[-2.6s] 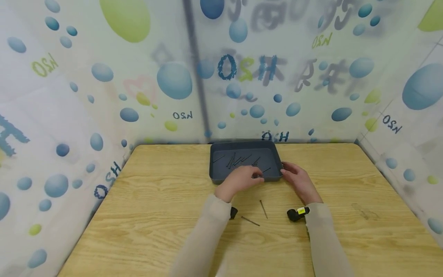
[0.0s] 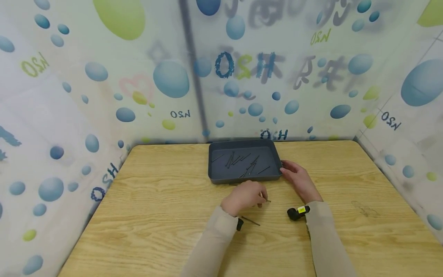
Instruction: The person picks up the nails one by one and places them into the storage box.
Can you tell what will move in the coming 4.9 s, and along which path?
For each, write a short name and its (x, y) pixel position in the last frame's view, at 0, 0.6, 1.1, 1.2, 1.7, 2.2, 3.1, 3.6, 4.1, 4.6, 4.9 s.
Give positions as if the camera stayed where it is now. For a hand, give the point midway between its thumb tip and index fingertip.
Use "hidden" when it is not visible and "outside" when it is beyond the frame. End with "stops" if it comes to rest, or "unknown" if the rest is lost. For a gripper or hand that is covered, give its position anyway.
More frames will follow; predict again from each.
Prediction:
dark metal nail: (265, 200) (264, 187) (248, 170) (247, 169) (247, 169) hidden hidden hidden hidden hidden hidden
left hand: (262, 201) (260, 189) (246, 171) (245, 170) (244, 169) (244, 172) (248, 170) (248, 169) (248, 167) (247, 167) (243, 168)

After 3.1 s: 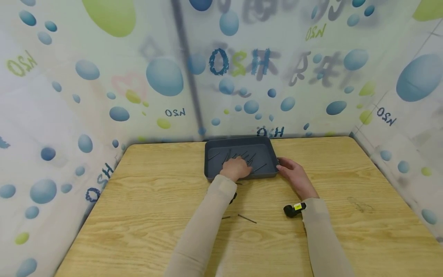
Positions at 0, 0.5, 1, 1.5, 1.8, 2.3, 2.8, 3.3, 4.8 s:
dark metal nail: (247, 219) (247, 219) (247, 219) (247, 219) (247, 219) (247, 219) (247, 219) (247, 219) (252, 211)
left hand: (244, 168) (244, 167) (244, 165) (243, 165) (239, 166) (235, 167) (239, 188) (241, 213) (239, 212)

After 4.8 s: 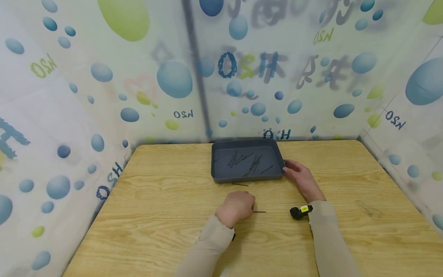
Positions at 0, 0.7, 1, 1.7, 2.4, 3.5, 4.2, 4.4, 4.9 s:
dark metal nail: (258, 212) (259, 209) (258, 204) (257, 205) (250, 191) (245, 170) hidden hidden hidden
left hand: (245, 212) (247, 209) (251, 205) (256, 208) (250, 194) (239, 175) (244, 175) (242, 174) (240, 174)

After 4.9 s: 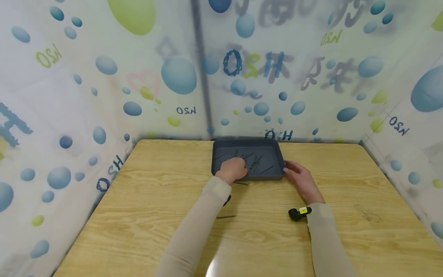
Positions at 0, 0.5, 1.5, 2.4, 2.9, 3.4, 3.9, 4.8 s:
dark metal nail: (226, 217) (226, 217) (226, 217) (226, 217) (226, 217) (226, 217) (226, 217) (235, 212)
left hand: (241, 173) (242, 174) (243, 170) (239, 175) (230, 195) (227, 208) (226, 215) (225, 214)

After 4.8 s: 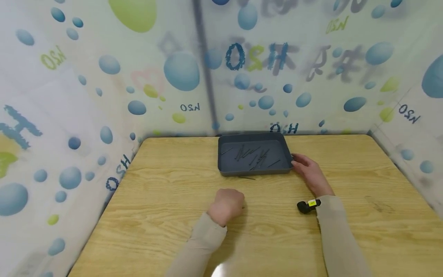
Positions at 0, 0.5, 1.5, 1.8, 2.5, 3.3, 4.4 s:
dark metal nail: (243, 207) (243, 204) (242, 198) (237, 203) (234, 188) (240, 172) (243, 160)
left hand: (233, 209) (236, 206) (240, 199) (238, 199) (236, 186) (239, 171) (236, 158)

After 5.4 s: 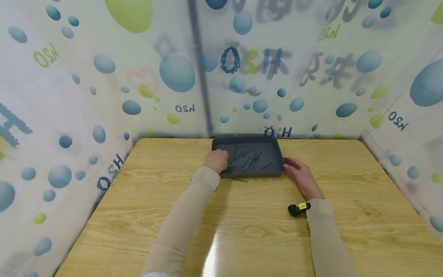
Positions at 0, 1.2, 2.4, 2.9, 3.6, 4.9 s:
dark metal nail: (239, 180) (239, 180) (239, 180) (239, 180) (239, 180) (242, 191)
left hand: (221, 164) (222, 164) (239, 173) (241, 181) (240, 193) (230, 191)

